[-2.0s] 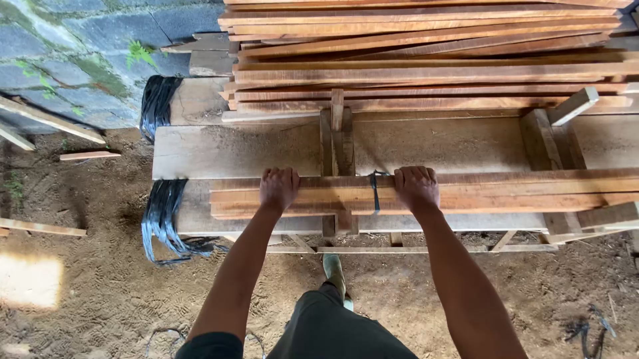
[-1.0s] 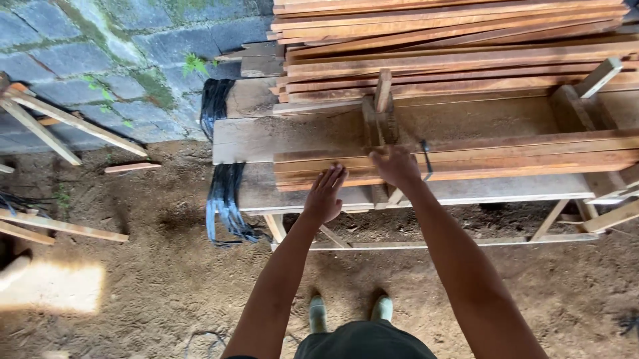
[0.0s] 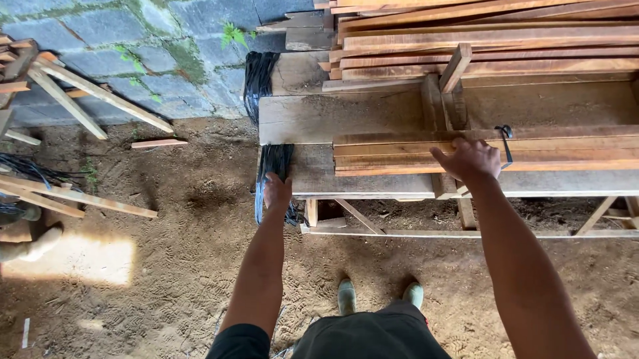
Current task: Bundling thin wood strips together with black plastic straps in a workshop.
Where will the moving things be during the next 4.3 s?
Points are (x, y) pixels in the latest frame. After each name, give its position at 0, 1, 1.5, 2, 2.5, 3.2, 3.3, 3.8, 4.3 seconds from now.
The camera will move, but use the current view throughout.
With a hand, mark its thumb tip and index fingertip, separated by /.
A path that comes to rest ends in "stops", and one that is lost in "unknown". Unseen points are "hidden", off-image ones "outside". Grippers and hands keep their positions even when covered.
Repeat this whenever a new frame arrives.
black plastic strap: hidden (276, 178) (347, 206) (425, 185) (519, 195) (623, 149) (633, 140) outside outside
left hand: (290, 179)/(269, 175) (282, 170)/(284, 172) (346, 183)/(350, 183) (432, 184)/(428, 189) (459, 166)/(461, 175) (499, 109)/(495, 114) (514, 102)/(509, 106) outside/(638, 105) (571, 43)/(557, 46)
right hand: (434, 150)/(456, 149) (432, 152)/(456, 151) (432, 153)/(450, 149) (443, 199)/(433, 191) (578, 226)/(574, 234) outside outside outside outside

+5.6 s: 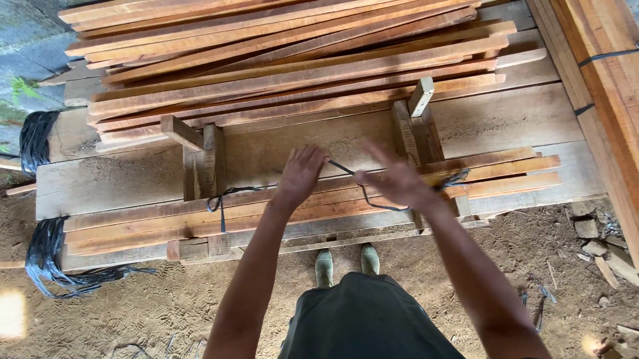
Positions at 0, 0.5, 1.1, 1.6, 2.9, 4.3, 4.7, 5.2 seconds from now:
black plastic strap: (365, 191) (428, 145) (397, 162) (396, 162) (409, 173) (416, 174) (412, 168) (407, 175)
left hand: (329, 158)/(325, 157) (354, 183)/(345, 158) (372, 217)/(375, 169) (372, 217)/(375, 171) (395, 218)/(397, 208) (426, 214)/(425, 215) (403, 157)/(406, 158) (392, 146)/(388, 149)
right hand: (362, 178)/(358, 146) (415, 146)/(411, 146) (386, 159)/(386, 162) (385, 161)/(385, 163) (391, 161)/(390, 162) (431, 142)/(422, 138) (411, 134)/(405, 131) (404, 138)/(404, 138)

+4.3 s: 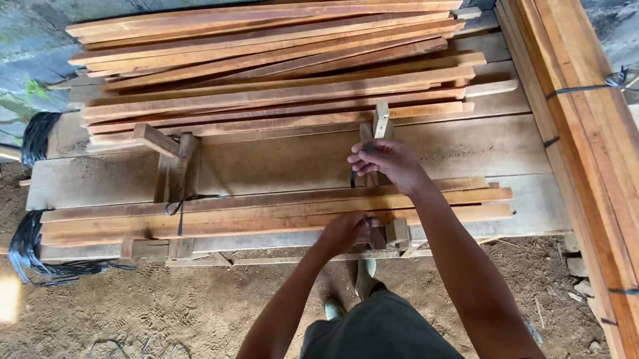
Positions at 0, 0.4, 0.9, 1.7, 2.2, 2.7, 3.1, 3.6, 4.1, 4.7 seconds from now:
left hand: (365, 224)/(368, 225) (350, 167)/(355, 168) (347, 156)/(347, 158) (355, 149)/(358, 158) (349, 150)/(350, 163) (352, 152)/(358, 154) (351, 148)/(354, 155) (353, 150)/(353, 160) (358, 160)/(354, 158) (357, 156)/(356, 156)
right hand: (362, 153)/(357, 149) (357, 145)/(356, 141) (356, 149)/(358, 149) (357, 177)/(355, 174) (359, 133)/(363, 144) (381, 97)/(384, 87) (352, 164)/(348, 160) (359, 159)/(358, 157) stops

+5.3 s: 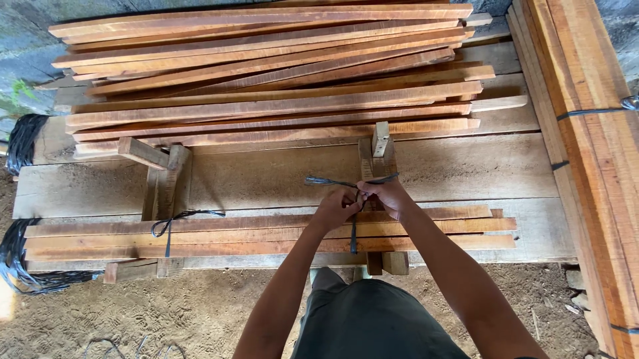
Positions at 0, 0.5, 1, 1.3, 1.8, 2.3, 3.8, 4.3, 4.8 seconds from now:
left hand: (360, 205)/(353, 201) (350, 195)/(350, 201) (353, 197)/(352, 205) (354, 193)/(353, 203) (355, 187)/(356, 187) (355, 196)/(355, 197) (352, 200)/(345, 207) (340, 207)/(342, 211) (339, 196)/(344, 195)
right hand: (359, 185)/(359, 182) (357, 199)/(356, 193) (359, 205)/(359, 198) (356, 201)/(357, 194) (360, 195)/(359, 191) (358, 201)/(359, 199) (355, 183)/(362, 191) (359, 183)/(362, 188) (355, 196)/(356, 194)

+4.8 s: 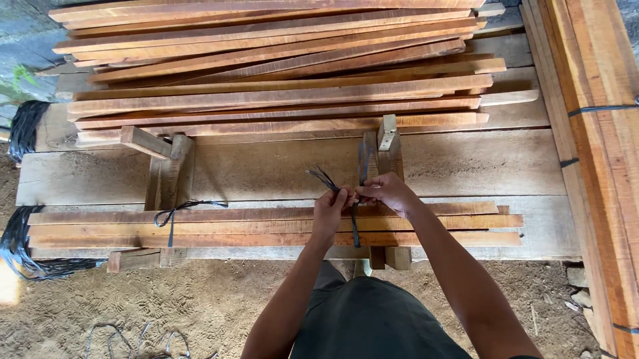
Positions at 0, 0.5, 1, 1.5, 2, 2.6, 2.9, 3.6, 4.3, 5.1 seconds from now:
left hand: (343, 191)/(348, 191) (347, 183)/(360, 192) (346, 182)/(351, 200) (347, 209)/(340, 226) (344, 202)/(345, 224) (351, 211)/(351, 233) (349, 216)/(354, 228) (344, 194)/(341, 209) (348, 202)/(354, 217) (342, 197)/(344, 217)
right hand: (359, 192)/(360, 190) (368, 159)/(362, 170) (365, 163)/(362, 170) (361, 166)/(360, 172) (326, 182)/(338, 188) (340, 166)/(350, 179) (334, 169)/(343, 181) (337, 164)/(344, 177) (330, 164)/(338, 176) (329, 166)/(338, 178)

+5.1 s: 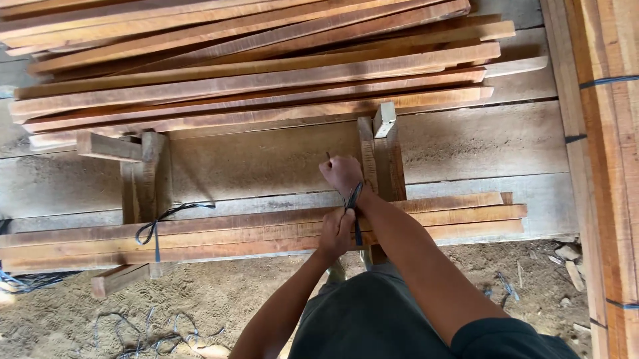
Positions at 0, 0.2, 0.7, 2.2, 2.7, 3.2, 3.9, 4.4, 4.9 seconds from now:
left hand: (347, 206)/(350, 227) (351, 205)/(353, 224) (353, 196)/(355, 213) (350, 184)/(345, 194) (338, 178)/(338, 179) (353, 203)/(350, 201) (352, 198)/(352, 208) (363, 205)/(353, 192) (364, 206)/(356, 205)
right hand: (328, 163)/(338, 176) (325, 163)/(336, 175) (335, 152)/(346, 167) (390, 184)/(388, 195) (377, 228)/(357, 213) (373, 227)/(356, 212) (374, 231)/(357, 216) (362, 198)/(350, 185) (322, 170)/(334, 144)

